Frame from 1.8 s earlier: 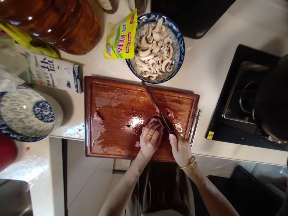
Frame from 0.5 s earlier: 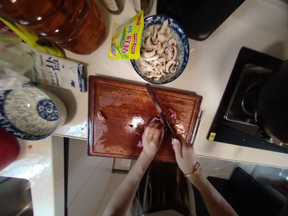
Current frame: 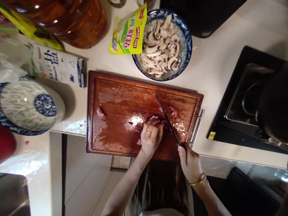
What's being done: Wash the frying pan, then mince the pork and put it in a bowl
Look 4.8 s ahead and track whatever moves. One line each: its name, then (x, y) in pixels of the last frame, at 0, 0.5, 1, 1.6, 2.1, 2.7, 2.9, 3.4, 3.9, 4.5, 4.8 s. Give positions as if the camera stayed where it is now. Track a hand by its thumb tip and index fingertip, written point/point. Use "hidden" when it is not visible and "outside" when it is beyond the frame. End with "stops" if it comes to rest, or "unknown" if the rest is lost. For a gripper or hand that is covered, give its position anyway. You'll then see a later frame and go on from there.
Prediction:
black-bladed cleaver: (169, 122) (167, 124) (168, 110) (163, 122) (165, 116) (163, 122) (157, 111) (163, 119) (160, 118) (161, 122) (162, 123)
right hand: (181, 147)/(178, 147) (181, 147)/(179, 148) (182, 139)/(177, 142) (175, 147)/(172, 146) (178, 144)/(174, 146) (174, 146)/(172, 145) (169, 135)/(168, 135) (176, 146)/(174, 149) (172, 141)/(170, 142) (174, 147)/(172, 149) (175, 149)/(175, 148)

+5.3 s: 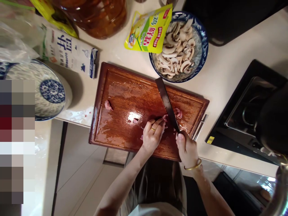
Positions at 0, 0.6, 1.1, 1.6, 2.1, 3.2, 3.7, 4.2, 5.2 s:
black-bladed cleaver: (168, 106) (165, 118) (170, 110) (163, 122) (158, 110) (170, 119) (164, 111) (168, 115) (166, 128)
raw pork: (163, 122) (162, 123) (163, 123) (161, 124) (161, 123) (162, 123) (162, 121) (162, 122) (156, 129)
left hand: (163, 127)/(166, 122) (163, 126)/(166, 124) (162, 128)/(165, 124) (160, 127)/(163, 126) (162, 127)/(165, 124) (165, 124)/(166, 122) (165, 122)/(165, 121) (165, 125)/(167, 122) (159, 132)/(159, 130)
right hand: (179, 135)/(174, 135) (178, 143)/(175, 145) (180, 138)/(174, 140) (178, 149)/(176, 150) (171, 134)/(168, 132) (179, 146)/(176, 148) (174, 134)/(172, 133) (178, 139)/(175, 136) (176, 154)/(172, 156)

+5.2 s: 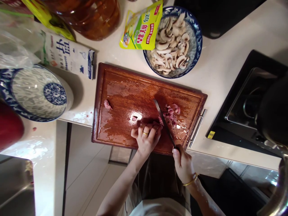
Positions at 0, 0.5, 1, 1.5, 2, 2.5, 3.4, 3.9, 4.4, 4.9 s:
black-bladed cleaver: (165, 124) (161, 118) (175, 119) (168, 117) (176, 115) (172, 118) (170, 111) (171, 116) (168, 116) (173, 112)
raw pork: (156, 125) (157, 123) (155, 125) (157, 122) (156, 126) (162, 121) (162, 124) (162, 121) stops
left hand: (158, 129)/(158, 127) (159, 129)/(162, 125) (159, 129)/(161, 123) (162, 126)/(162, 119) (161, 123)/(158, 119) (167, 125)/(166, 118) (164, 128)/(164, 122) (166, 125)/(168, 121) (167, 122)/(169, 121) (164, 126)/(169, 121)
right hand: (175, 149)/(172, 151) (171, 143)/(169, 140) (184, 143)/(180, 145) (181, 144)/(177, 145) (186, 143)/(181, 146) (185, 146)/(181, 147) (182, 141)/(176, 141) (184, 144)/(180, 144) (179, 142)/(178, 142) (184, 141)/(178, 142)

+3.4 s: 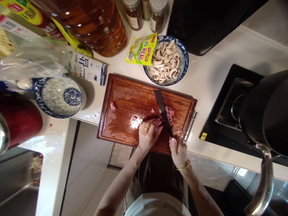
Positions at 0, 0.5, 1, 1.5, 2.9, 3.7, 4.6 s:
black-bladed cleaver: (164, 113) (165, 117) (163, 117) (167, 113) (171, 114) (163, 113) (174, 113)
raw pork: (157, 124) (157, 121) (158, 120) (158, 121) (157, 119) (156, 124) (155, 118)
left hand: (159, 127)/(159, 121) (160, 125)/(162, 121) (161, 122)/(163, 121) (159, 126)/(163, 121) (163, 115)/(163, 114) (157, 116)/(154, 116) (164, 118)/(162, 118)
right hand: (173, 138)/(169, 139) (175, 140)/(173, 142) (171, 139)/(171, 141) (175, 138)/(171, 140) (177, 141)/(172, 145) (171, 136)/(168, 137) (179, 140)/(173, 145)

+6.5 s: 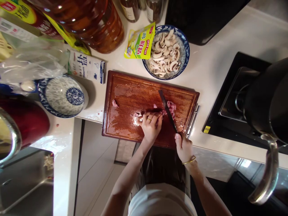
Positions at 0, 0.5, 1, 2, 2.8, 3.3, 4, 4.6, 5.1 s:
black-bladed cleaver: (168, 112) (167, 113) (165, 107) (157, 114) (168, 116) (167, 111) (161, 111) (167, 118) (165, 123)
left hand: (161, 117)/(161, 115) (163, 113)/(163, 113) (162, 114)/(164, 115) (157, 123)/(159, 122) (158, 114)/(158, 113) (162, 120)/(163, 116) (160, 119)/(161, 118) stops
right hand: (178, 135)/(175, 136) (177, 135)/(176, 136) (175, 129)/(173, 130) (166, 136)/(167, 135) (176, 140)/(172, 142) (177, 134)/(173, 135) (169, 133)/(170, 130) (176, 140)/(173, 142) (171, 143)/(171, 141)

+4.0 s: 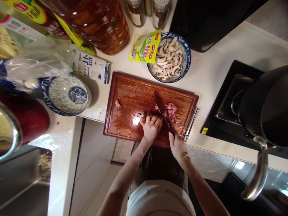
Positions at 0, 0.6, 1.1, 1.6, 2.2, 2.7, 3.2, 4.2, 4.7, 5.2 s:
black-bladed cleaver: (162, 112) (168, 119) (165, 124) (168, 119) (155, 105) (168, 120) (160, 115) (168, 113) (173, 113) (175, 112)
left hand: (161, 120)/(162, 119) (160, 122)/(161, 118) (160, 120)/(161, 120) (159, 124)/(161, 120) (160, 122)/(161, 120) (159, 122)/(158, 117) (159, 122)/(159, 120) (156, 121)/(157, 116) (157, 120)/(163, 116) (162, 117)/(161, 116)
right hand: (170, 133)/(170, 130) (175, 140)/(172, 142) (170, 143)/(170, 142) (175, 142)/(172, 140) (164, 125)/(165, 126) (179, 139)/(176, 140) (170, 138)/(170, 136) unknown

